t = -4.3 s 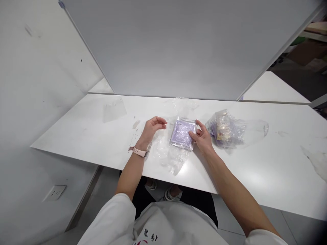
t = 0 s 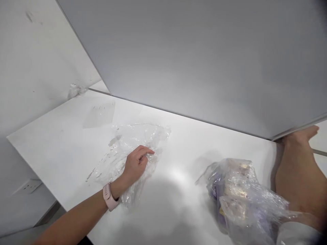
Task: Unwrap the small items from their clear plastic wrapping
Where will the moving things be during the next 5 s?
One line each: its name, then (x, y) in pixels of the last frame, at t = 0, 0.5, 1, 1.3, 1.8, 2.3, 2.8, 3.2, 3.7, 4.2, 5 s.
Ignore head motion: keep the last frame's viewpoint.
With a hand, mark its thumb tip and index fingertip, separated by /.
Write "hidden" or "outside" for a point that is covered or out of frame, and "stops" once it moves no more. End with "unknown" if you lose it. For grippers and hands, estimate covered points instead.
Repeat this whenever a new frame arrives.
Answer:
purple and gold sachet stack: (235, 193) (235, 193) (235, 193) (235, 193) (182, 170) (173, 171) (171, 192) (167, 210) (179, 193) (180, 194) (182, 194)
clear plastic wrap: (132, 157) (133, 157) (113, 163) outside stops
clear plastic wrap: (248, 201) (248, 201) (248, 201) (244, 202) (187, 183) (158, 200) outside outside outside outside outside
left hand: (143, 158)/(153, 155) (144, 157)/(153, 156) (143, 151)/(146, 150) (133, 156)/(141, 149) (157, 177)/(162, 152) (163, 187)/(161, 153) (159, 219)/(167, 183) (150, 177)/(151, 167) (159, 221)/(175, 194) (164, 199)/(167, 166) (165, 216)/(171, 199)

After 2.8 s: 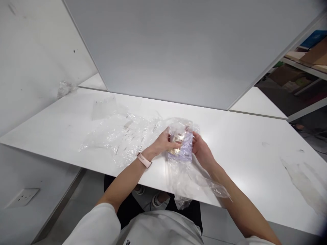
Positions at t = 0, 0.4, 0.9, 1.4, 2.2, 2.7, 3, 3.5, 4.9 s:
purple and gold sachet stack: (180, 146) (180, 157) (186, 145) (185, 146) (187, 145) (180, 147) (182, 147) (191, 140) (191, 139)
clear plastic wrap: (185, 167) (194, 175) (192, 168) (188, 164) (185, 167) (179, 166) (178, 166) (176, 145) (158, 137)
left hand: (183, 144)/(180, 133) (173, 128)/(170, 127) (185, 141)/(186, 136) (181, 140)/(176, 129) (185, 144)/(185, 141) (184, 141)/(177, 138) (180, 133)/(181, 141) unknown
right hand: (193, 137)/(187, 131) (182, 148)/(178, 141) (188, 139)/(188, 132) (188, 140)/(184, 138) (193, 136)/(189, 140) (191, 137)/(182, 144) (181, 147)/(183, 136) (194, 140)/(192, 136) (191, 138)/(191, 136)

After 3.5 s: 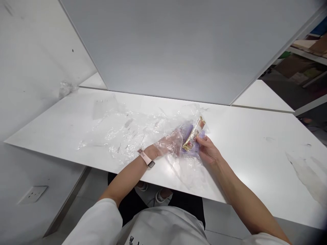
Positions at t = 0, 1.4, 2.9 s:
purple and gold sachet stack: (192, 137) (192, 136) (185, 141)
clear plastic wrap: (176, 142) (158, 134) (158, 134)

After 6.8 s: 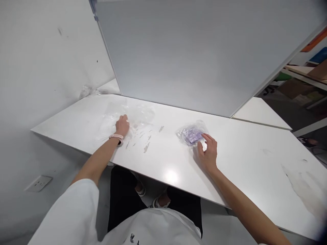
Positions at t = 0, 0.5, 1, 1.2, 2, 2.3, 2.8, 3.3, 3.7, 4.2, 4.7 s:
purple sachet stack: (193, 135) (191, 134) (187, 143) (189, 140) (181, 135) (178, 132) (184, 137) (173, 131) (172, 131) stops
clear plastic wrap: (117, 122) (108, 116) stops
clear plastic wrap: (135, 117) (129, 109) stops
clear plastic wrap: (192, 133) (191, 129) (187, 140) (185, 143) (180, 144) (183, 146) (189, 147) (189, 145) (189, 147) (185, 146) (182, 147)
left hand: (126, 122)/(128, 120) (182, 136)/(178, 123) (181, 149)/(175, 150) (186, 145)/(182, 145) (183, 137)/(180, 135) (177, 133)/(174, 130) (183, 134)/(181, 130) (171, 134)/(165, 122) (169, 129)/(168, 121) (153, 123)/(156, 122) (157, 132)/(158, 136)
right hand: (200, 143)/(200, 135) (193, 136)/(188, 132) (201, 135)/(205, 128) (200, 137)/(201, 134) (196, 137)/(194, 133) (206, 139)/(205, 135) (186, 141)/(187, 132) (176, 150)/(180, 134) (177, 150)/(176, 141) stops

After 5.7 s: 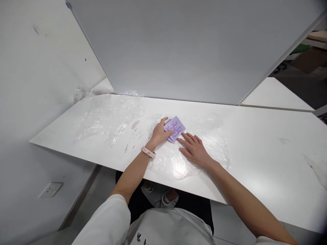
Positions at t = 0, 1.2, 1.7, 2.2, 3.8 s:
purple sachet stack: (174, 129) (283, 112) (256, 97) (250, 98) hidden
clear plastic wrap: (190, 146) (190, 146) (190, 146) (186, 143) (116, 120)
left hand: (173, 131)/(168, 118) (188, 146)/(189, 133) (189, 145)/(189, 132) (178, 128)/(179, 132) (115, 125)/(112, 117)
right hand: (180, 149)/(177, 140) (296, 106)/(292, 103) (259, 91)/(259, 94) (260, 100)/(261, 102) unknown

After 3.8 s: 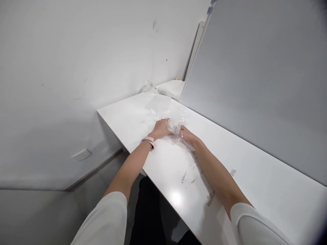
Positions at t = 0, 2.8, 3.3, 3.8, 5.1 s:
clear plastic wrap: (174, 129) (187, 79) hidden hidden (174, 83)
small clear plastic bag: (158, 103) (158, 103) (158, 97) (143, 86) hidden
left hand: (173, 134)/(172, 124) (140, 115)/(138, 112) (142, 113)/(141, 109) (163, 110)/(160, 100) (167, 127)/(170, 117)

